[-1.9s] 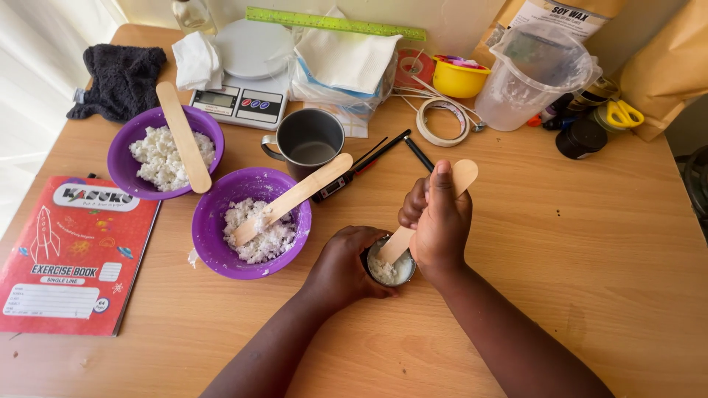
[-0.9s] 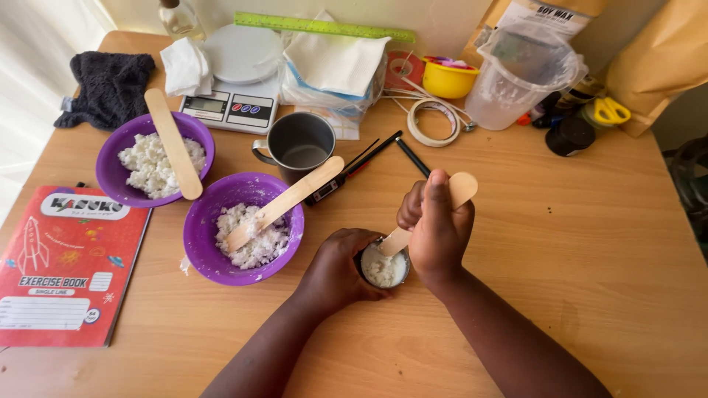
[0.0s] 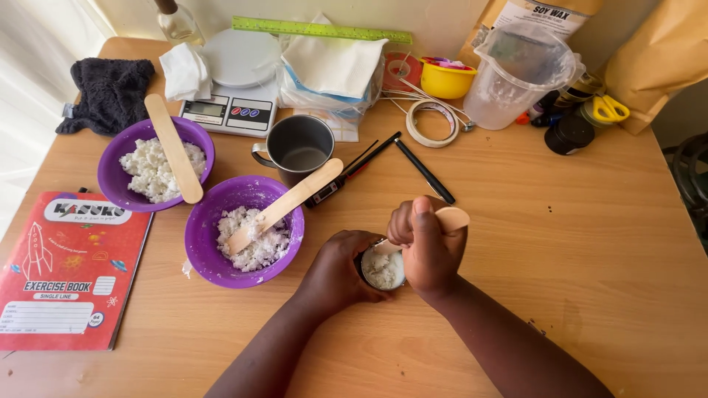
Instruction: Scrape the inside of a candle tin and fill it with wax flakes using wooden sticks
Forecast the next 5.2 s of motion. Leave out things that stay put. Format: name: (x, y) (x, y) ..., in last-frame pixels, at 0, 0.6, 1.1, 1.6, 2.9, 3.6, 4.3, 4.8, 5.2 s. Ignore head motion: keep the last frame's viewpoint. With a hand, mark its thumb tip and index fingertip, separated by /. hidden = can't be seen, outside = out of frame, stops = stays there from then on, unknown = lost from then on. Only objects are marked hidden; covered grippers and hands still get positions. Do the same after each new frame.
wide wooden craft stick: (419, 232) (421, 211) (415, 225) (419, 218) (426, 265) (425, 221) (422, 230) (419, 219) (421, 223)
left hand: (385, 300)/(385, 242) (386, 298)/(385, 240) (390, 299)/(385, 242) (390, 298)/(384, 240) (383, 300)/(383, 241) (386, 295)/(383, 239) (382, 298)/(383, 240) (387, 299)/(385, 242) (377, 296)/(367, 203)
right hand: (419, 200)/(415, 235) (425, 166)/(432, 203) (409, 182)/(408, 220) (428, 166)/(426, 207) (416, 246)/(419, 281) (427, 189)/(433, 226) (408, 202)/(420, 244) (419, 194)/(428, 225) (410, 189)/(421, 227)

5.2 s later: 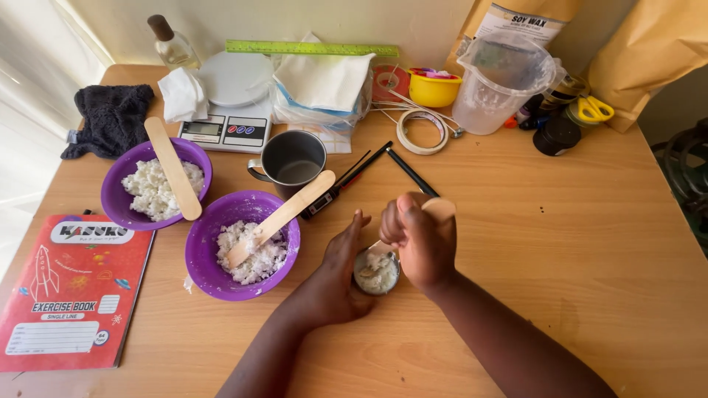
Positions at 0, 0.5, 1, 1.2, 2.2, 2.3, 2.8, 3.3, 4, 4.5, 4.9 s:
wide wooden craft stick: (409, 230) (418, 238) (415, 229) (407, 215) (403, 218) (404, 213) (417, 216) (409, 212) (408, 226) stops
left hand: (373, 303)/(360, 212) (389, 304)/(360, 220) (382, 291)/(375, 240) (385, 289)/(378, 241) (382, 290)/(378, 241) (380, 289)/(380, 240) (378, 292)/(379, 244) (383, 290)/(380, 242) (388, 294)/(384, 244) (384, 294)/(379, 243) (379, 298)/(381, 246)
right hand: (397, 198)/(410, 234) (405, 214)/(408, 248) (412, 199)/(417, 236) (403, 184)/(416, 218) (392, 176)/(396, 213) (398, 169)/(403, 205) (416, 170)/(419, 208) (407, 166)/(412, 204) (396, 189)/(406, 228) (407, 182)/(414, 218) (401, 185)/(417, 220)

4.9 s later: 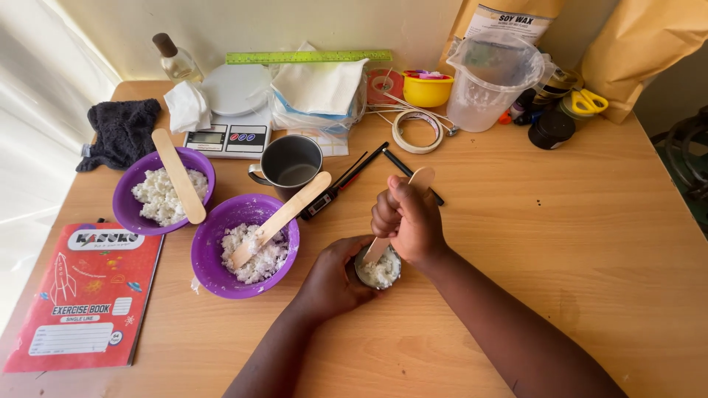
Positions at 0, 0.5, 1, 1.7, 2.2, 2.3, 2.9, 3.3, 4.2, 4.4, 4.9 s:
small metal candle tin: (376, 266) (375, 266) (375, 265) (372, 255) (372, 259) (371, 260) (263, 226) (223, 223) (224, 238) stops
wide wooden craft stick: (398, 216) (404, 226) (402, 214) (406, 217) (398, 213) (395, 215) (327, 257) (282, 235) (285, 236) (283, 237) (269, 247)
left hand: (375, 293)/(376, 242) (381, 290)/(380, 240) (380, 292)/(379, 232) (387, 286)/(361, 226) (384, 279)/(374, 236) (383, 280)/(373, 235) (268, 233)/(252, 194) (235, 223)/(202, 201) (232, 240)/(227, 224) (213, 237)/(228, 223) (201, 247)/(217, 224)
right hand: (390, 181)/(407, 215) (400, 196)/(411, 229) (396, 181)/(412, 212) (398, 185)/(406, 220) (389, 189)/(405, 220) (384, 196)/(403, 224) (302, 269)/(299, 228) (255, 225)/(253, 236) (255, 222)/(250, 235) (253, 229)/(255, 244) (234, 235)/(248, 253)

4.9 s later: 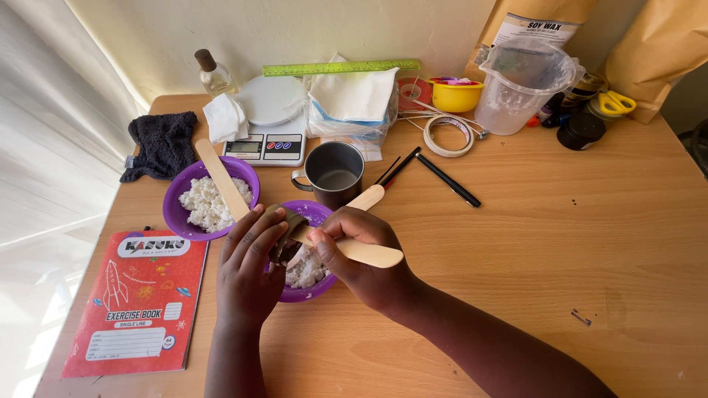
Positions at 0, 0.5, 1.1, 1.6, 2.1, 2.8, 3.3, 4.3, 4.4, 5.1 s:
small metal candle tin: (285, 237) (286, 236) (289, 234) (297, 237) (290, 235) (294, 237) (287, 238) (290, 239) (291, 240) (299, 241)
wide wooden craft stick: (346, 247) (356, 229) (361, 228) (351, 238) (364, 228) (356, 237) (355, 246) (357, 252) (356, 245) (351, 250)
left hand: (264, 250)/(283, 227) (269, 256)/(283, 227) (286, 237)/(285, 224) (290, 249)/(293, 232) (277, 250)/(283, 226) (289, 252)/(285, 229) (301, 255)/(265, 227) (303, 252)/(277, 231) (298, 249)/(279, 233) (307, 238)/(295, 233)
right hand: (315, 235)/(325, 252) (333, 213)/(329, 232) (336, 216)/(332, 235) (329, 227)/(328, 250) (343, 209)/(334, 231) (335, 222)/(328, 248) (337, 226)/(321, 237) (325, 240)/(325, 256) (328, 233)/(328, 248) (317, 237)/(329, 262)

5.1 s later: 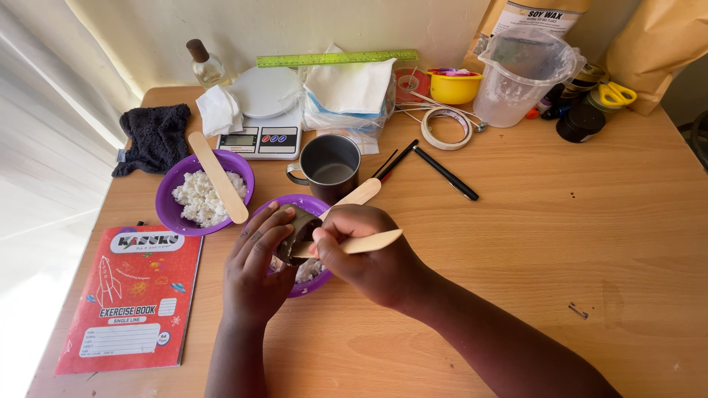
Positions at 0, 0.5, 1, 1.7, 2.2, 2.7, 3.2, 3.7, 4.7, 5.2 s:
small metal candle tin: (295, 235) (289, 231) (287, 235) (287, 231) (288, 232) (275, 228) (270, 223) (267, 277) (374, 300) (374, 300)
wide wooden craft stick: (347, 244) (358, 233) (351, 237) (353, 228) (357, 229) (356, 223) (346, 232) (351, 227) (251, 199) (201, 232)
wide wooden craft stick: (337, 214) (337, 214) (337, 214) (337, 214) (337, 214) (337, 214) (337, 214) (337, 214) (342, 219) (321, 220)
left hand: (304, 232)/(291, 227) (282, 242)/(282, 224) (288, 231)/(284, 223) (285, 233)/(294, 229) (267, 244)/(286, 229) (270, 234)/(260, 226) (256, 231)/(261, 220) (300, 302)/(249, 262) (275, 211)/(260, 238) (221, 222)/(230, 227)
right hand: (313, 231)/(325, 257) (330, 218)/(329, 242) (316, 217)/(317, 234) (321, 211)/(322, 239) (329, 214)/(328, 244) (326, 208)/(336, 232) (315, 220)/(329, 244) (315, 226)/(325, 227) (346, 207)/(361, 170) (355, 194)/(375, 176)

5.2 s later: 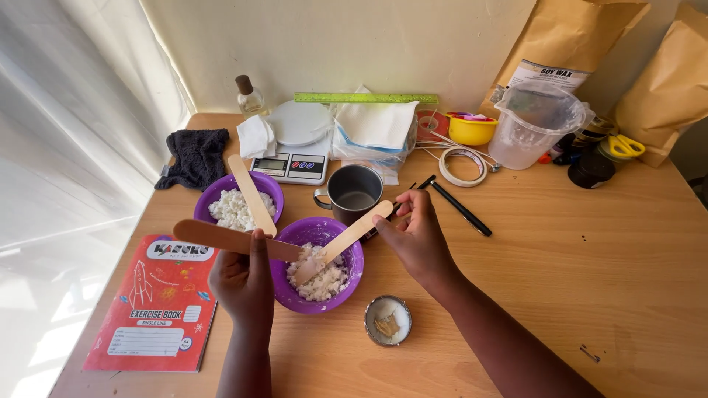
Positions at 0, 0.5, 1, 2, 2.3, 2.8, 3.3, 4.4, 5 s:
wide wooden craft stick: (239, 241) (257, 245) (234, 259) (246, 244) (246, 240) (258, 240) (254, 239) (239, 242) (243, 247)
wide wooden craft stick: (344, 241) (348, 240) (351, 239) (362, 230) (363, 239) (354, 251) (357, 250) stops
left hand: (257, 234)/(263, 240) (271, 242)/(276, 236) (253, 249)/(256, 244) (259, 235)/(265, 259) (262, 231)/(267, 255) (273, 235)/(278, 250) (272, 235)/(274, 245) (269, 235)/(262, 236) (261, 246)/(261, 237)
right hand: (377, 219)/(396, 204) (374, 219)/(373, 216) (367, 222)/(351, 226) (388, 213)/(373, 217) (379, 228)/(378, 236) (355, 247)/(361, 254) stops

